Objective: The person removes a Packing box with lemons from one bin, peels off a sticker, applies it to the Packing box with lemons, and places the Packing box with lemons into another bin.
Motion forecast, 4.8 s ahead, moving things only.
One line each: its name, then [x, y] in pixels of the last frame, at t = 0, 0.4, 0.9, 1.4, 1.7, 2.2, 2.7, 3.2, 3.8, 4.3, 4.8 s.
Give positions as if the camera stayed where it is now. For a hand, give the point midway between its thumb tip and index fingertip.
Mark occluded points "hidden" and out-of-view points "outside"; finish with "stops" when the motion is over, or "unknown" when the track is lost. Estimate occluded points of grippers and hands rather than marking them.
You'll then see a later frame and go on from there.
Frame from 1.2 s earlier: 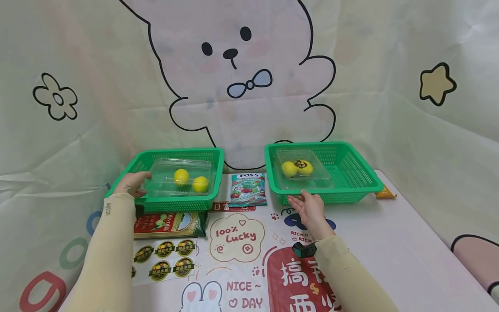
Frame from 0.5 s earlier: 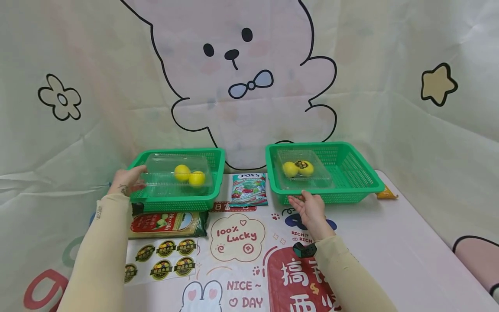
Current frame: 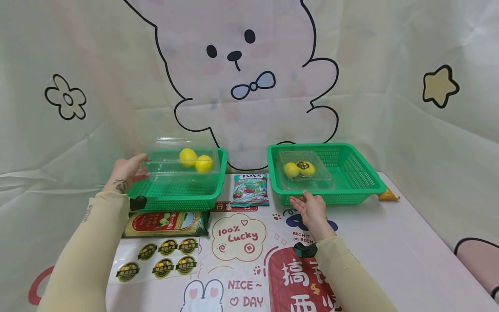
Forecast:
clear plastic box with two lemons: [183, 159] [193, 162] [211, 191] [222, 228] [227, 232] [239, 239] [250, 246] [255, 246] [256, 234] [257, 231] [257, 230]
left hand: [144, 160] [157, 163] [167, 193] [176, 226] [180, 232] [196, 241] [209, 255] [219, 256] [222, 240] [224, 234] [219, 231]
right hand: [310, 193] [310, 193] [310, 193] [309, 194] [301, 209] [288, 239] [292, 246] [298, 243] [298, 231] [298, 226] [300, 224]

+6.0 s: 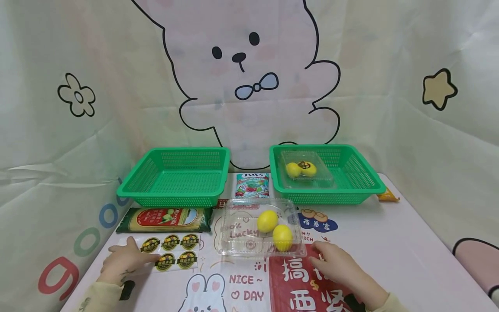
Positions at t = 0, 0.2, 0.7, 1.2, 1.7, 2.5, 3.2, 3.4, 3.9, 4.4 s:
white sheet of round stickers: [160, 253] [160, 252] [160, 246] [148, 216] [213, 212] [257, 213] [221, 216] [192, 216] [166, 241] [158, 253]
round black and gold sticker: [136, 263] [136, 263] [133, 253] [138, 223] [215, 223] [256, 234] [267, 227] [271, 227] stops
left hand: [146, 251] [139, 249] [130, 241] [132, 209] [204, 214] [250, 235] [187, 217] [158, 217] [128, 239] [121, 248]
right hand: [312, 258] [312, 259] [313, 258] [315, 246] [272, 243] [254, 243] [273, 235] [277, 233] stops

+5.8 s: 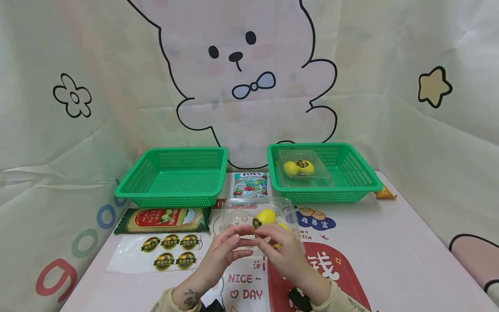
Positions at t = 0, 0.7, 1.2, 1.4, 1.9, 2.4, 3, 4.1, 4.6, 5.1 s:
round black and gold sticker: [257, 224] [251, 227] [255, 215] stops
left hand: [249, 232] [241, 222] [248, 232] [253, 239] [261, 241] [263, 242] [262, 238] [254, 240] [224, 219] [226, 229]
right hand: [258, 237] [262, 231] [263, 223] [261, 222] [261, 220] [257, 222] [252, 229] [263, 232] [294, 214] [299, 224]

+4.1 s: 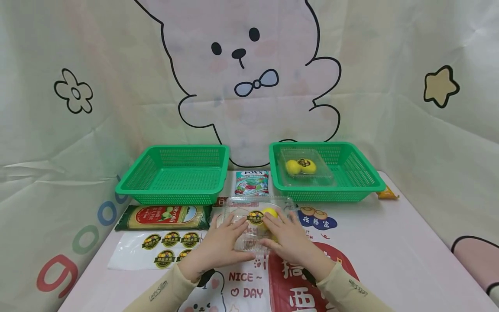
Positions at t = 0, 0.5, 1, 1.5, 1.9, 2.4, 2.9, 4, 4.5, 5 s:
clear plastic box with two lemons: [259, 224] [259, 224] [258, 225] [258, 226] [259, 228] [261, 226] [258, 215] [244, 210] [253, 228] [263, 236]
round black and gold sticker: [256, 217] [256, 217] [256, 217] [255, 217] [256, 218] [259, 216] [254, 202] [242, 199] [250, 210] [260, 217]
left hand: [255, 239] [226, 217] [226, 227] [227, 227] [225, 228] [221, 222] [223, 224] [230, 224] [230, 231] [239, 234]
right hand: [264, 231] [295, 214] [300, 224] [299, 228] [299, 232] [301, 239] [292, 235] [279, 234] [304, 225] [301, 234]

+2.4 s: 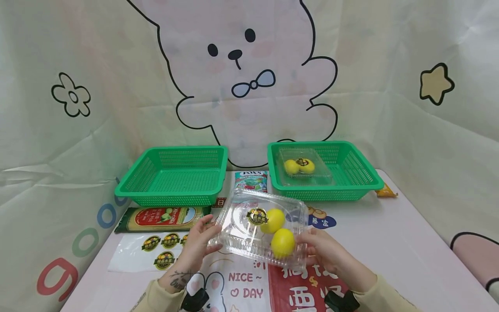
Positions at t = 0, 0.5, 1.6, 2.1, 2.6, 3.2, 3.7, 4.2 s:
clear plastic box with two lemons: [260, 226] [256, 215] [242, 210] [252, 228] [262, 236] [268, 233] [274, 227] [289, 207]
round black and gold sticker: [257, 216] [252, 202] [241, 199] [249, 210] [258, 217] [265, 214] [271, 208] [287, 190]
left hand: [219, 222] [221, 224] [228, 224] [229, 232] [238, 234] [245, 231] [252, 224] [260, 213]
right hand: [300, 238] [291, 234] [278, 234] [302, 225] [299, 233] [306, 234] [316, 223] [332, 208]

